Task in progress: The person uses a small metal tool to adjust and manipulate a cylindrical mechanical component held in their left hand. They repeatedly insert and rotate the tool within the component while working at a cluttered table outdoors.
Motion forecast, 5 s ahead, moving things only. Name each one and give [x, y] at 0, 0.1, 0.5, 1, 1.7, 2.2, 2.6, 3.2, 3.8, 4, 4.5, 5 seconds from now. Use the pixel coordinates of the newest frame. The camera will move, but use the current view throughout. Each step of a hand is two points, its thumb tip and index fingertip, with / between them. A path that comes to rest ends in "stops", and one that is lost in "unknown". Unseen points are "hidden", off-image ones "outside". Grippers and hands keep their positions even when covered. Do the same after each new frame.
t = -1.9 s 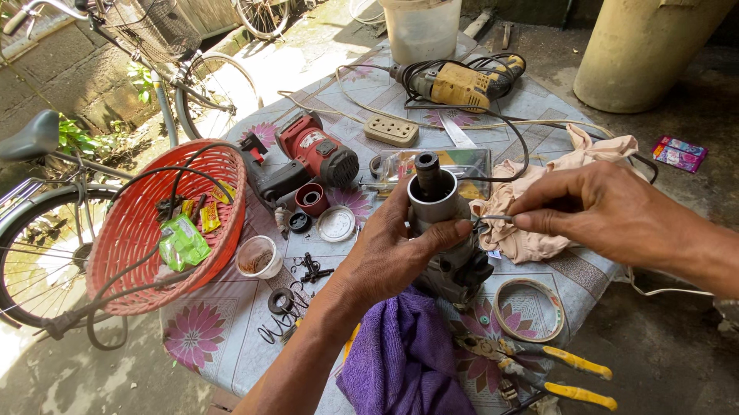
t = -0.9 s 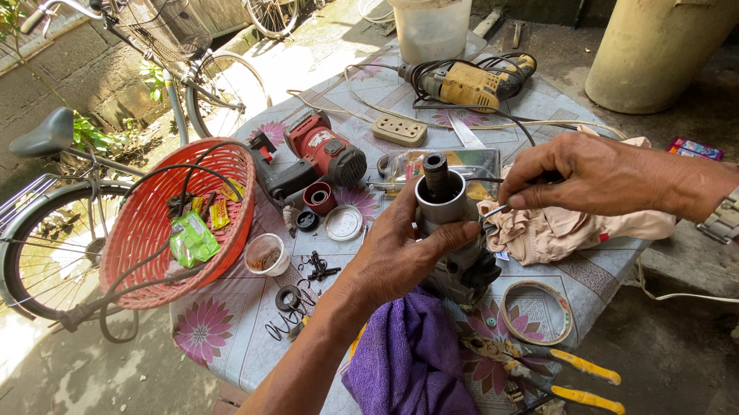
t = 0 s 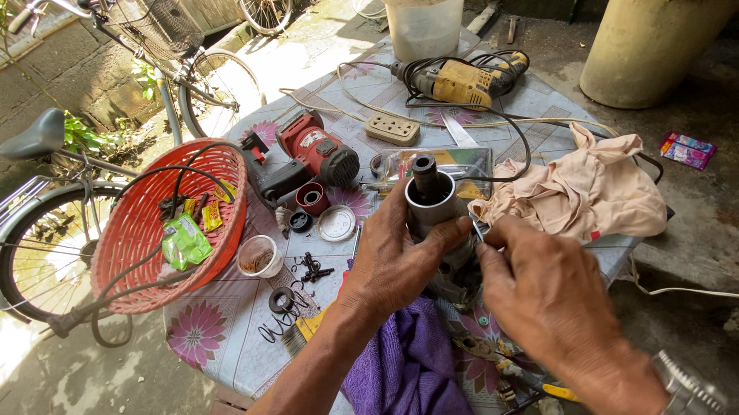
silver L-shaped hex key: [479, 234] [483, 246] [470, 270] [530, 201] [492, 208] [487, 204] [477, 204] [484, 206] [495, 213] [494, 212] [488, 239] [474, 273]
right hand: [483, 254]/[487, 255] [482, 264]/[485, 246] [465, 274]/[463, 261] [554, 211]/[541, 222] [500, 203]/[506, 209] [483, 198]/[488, 202] [474, 200]/[470, 199] [488, 204]/[482, 205] [508, 214]/[509, 210] [504, 216]/[515, 207] [501, 257]/[504, 249] [469, 263]/[468, 275]

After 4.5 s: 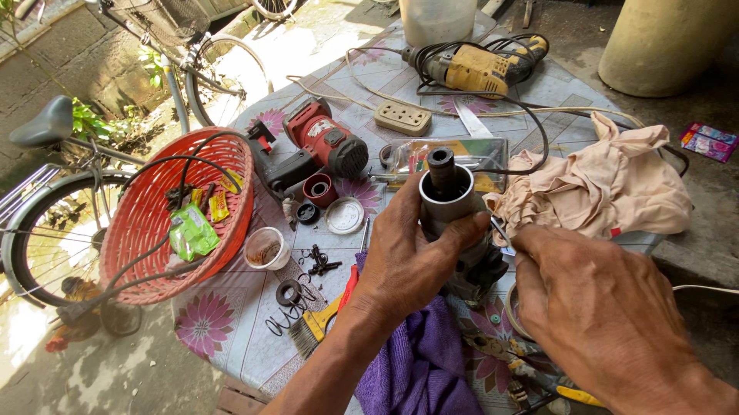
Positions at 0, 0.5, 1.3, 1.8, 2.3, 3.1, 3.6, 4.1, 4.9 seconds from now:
silver L-shaped hex key: [505, 236] [488, 271] [512, 208] [507, 201] [499, 201] [516, 193] [509, 206] stops
right hand: [518, 256]/[521, 248] [483, 261]/[481, 272] [517, 203]/[528, 222] [507, 195]/[527, 214] [507, 196]/[521, 211] [533, 198]/[526, 212] [515, 208]/[521, 217] [514, 206]/[523, 214] [517, 214]/[512, 201]

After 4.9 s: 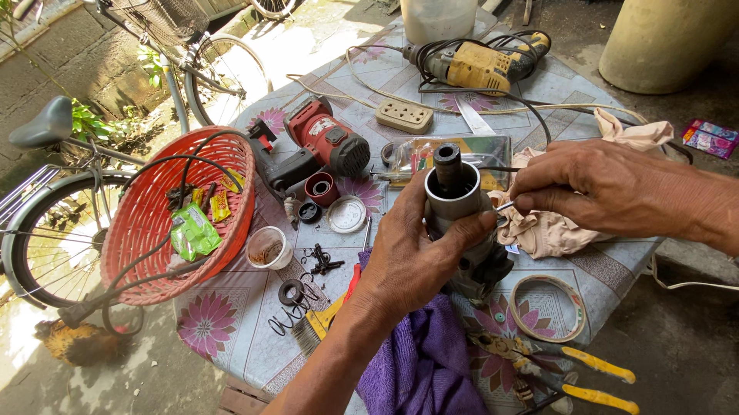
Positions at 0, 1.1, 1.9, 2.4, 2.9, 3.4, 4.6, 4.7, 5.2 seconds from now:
silver L-shaped hex key: [508, 205] [497, 242] [521, 201] [511, 206] [506, 213] [496, 201] [492, 249] [516, 228] [529, 204]
right hand: [522, 213]/[517, 200] [495, 254]/[479, 254] [516, 224]/[500, 230] [518, 202]/[536, 243] [507, 207]/[533, 237] [499, 201]/[532, 215] [488, 262]/[477, 271] [519, 263]/[505, 269] [554, 220]/[535, 218]

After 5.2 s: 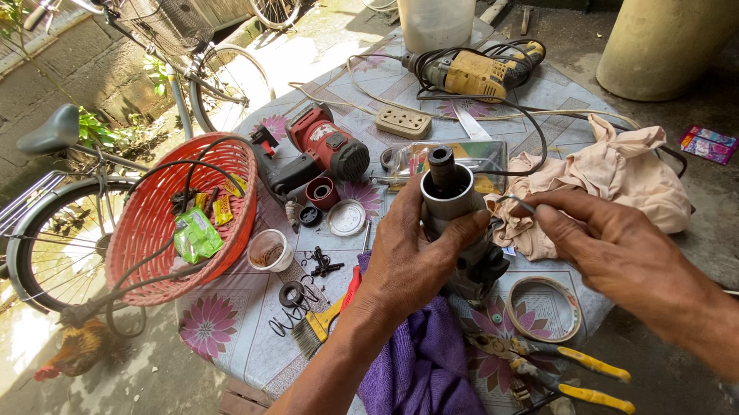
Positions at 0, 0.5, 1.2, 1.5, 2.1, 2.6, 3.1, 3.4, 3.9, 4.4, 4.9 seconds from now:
silver L-shaped hex key: [524, 205] [512, 212] [500, 204] [496, 204] [498, 212] [496, 233] [484, 271] [505, 210] [506, 211] [495, 213] [496, 219]
right hand: [549, 220]/[530, 219] [527, 216]/[525, 228] [505, 210]/[489, 202] [509, 209]/[490, 198] [501, 216]/[491, 203] [509, 247]/[512, 239] [482, 262]/[473, 253] [511, 224]/[514, 230] [513, 213]/[503, 210] [507, 219]/[487, 217] [504, 227]/[506, 220]

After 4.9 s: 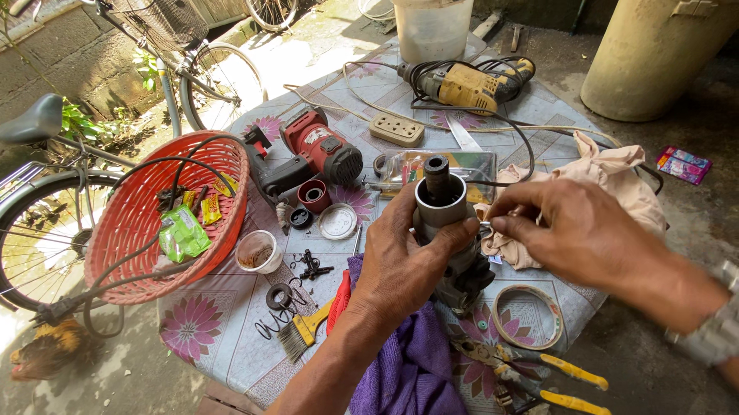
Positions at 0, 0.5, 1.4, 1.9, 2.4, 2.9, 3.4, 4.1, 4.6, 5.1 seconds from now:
silver L-shaped hex key: [486, 224] [481, 240] [484, 286] [429, 291] [431, 283] [438, 280] [443, 314] [483, 307] [447, 275] [426, 252]
left hand: [475, 223]/[457, 199] [475, 223]/[456, 199] [469, 298]/[472, 304] [425, 310]/[426, 312] [433, 298]/[428, 304] [440, 296]/[428, 298] [452, 289]/[451, 313] [480, 278]/[486, 301] [455, 287]/[464, 309] [416, 254]/[417, 247]
right hand: [494, 232]/[496, 225] [474, 261]/[477, 248] [497, 267]/[472, 262] [487, 309]/[509, 249] [426, 278]/[457, 219] [428, 272]/[469, 213] [428, 274]/[468, 213] [446, 274]/[460, 220] [429, 278]/[464, 227] [431, 278]/[465, 219]

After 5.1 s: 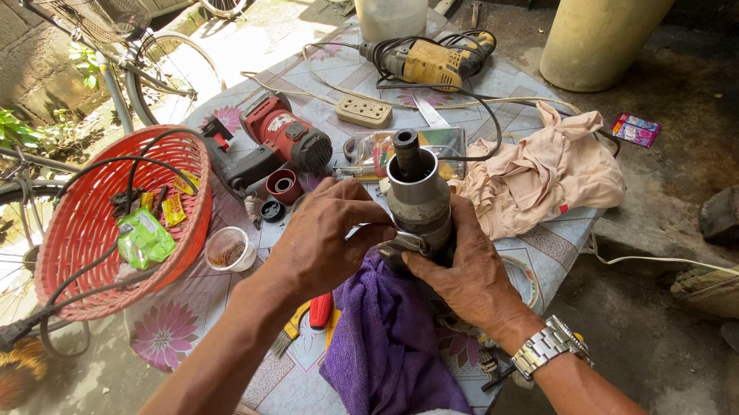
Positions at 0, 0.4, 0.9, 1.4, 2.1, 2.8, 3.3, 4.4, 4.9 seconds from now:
silver L-shaped hex key: [400, 232] [401, 227] [380, 270] [421, 295] [434, 294] [473, 272] [402, 248] [409, 287] [452, 285]
left hand: [389, 235]/[390, 227] [384, 230]/[386, 231] [394, 258]/[397, 277] [421, 265]/[431, 278] [432, 261]/[440, 285] [451, 247]/[469, 264] [401, 255]/[407, 253] [419, 265]/[421, 286] [444, 250]/[447, 277]
right hand: [406, 258]/[435, 196] [402, 258]/[434, 193] [404, 257]/[436, 187] [405, 262]/[435, 205] [403, 266]/[435, 200] [430, 243]/[429, 202] [405, 259]/[436, 195] [408, 255]/[434, 200] [427, 246]/[434, 202]

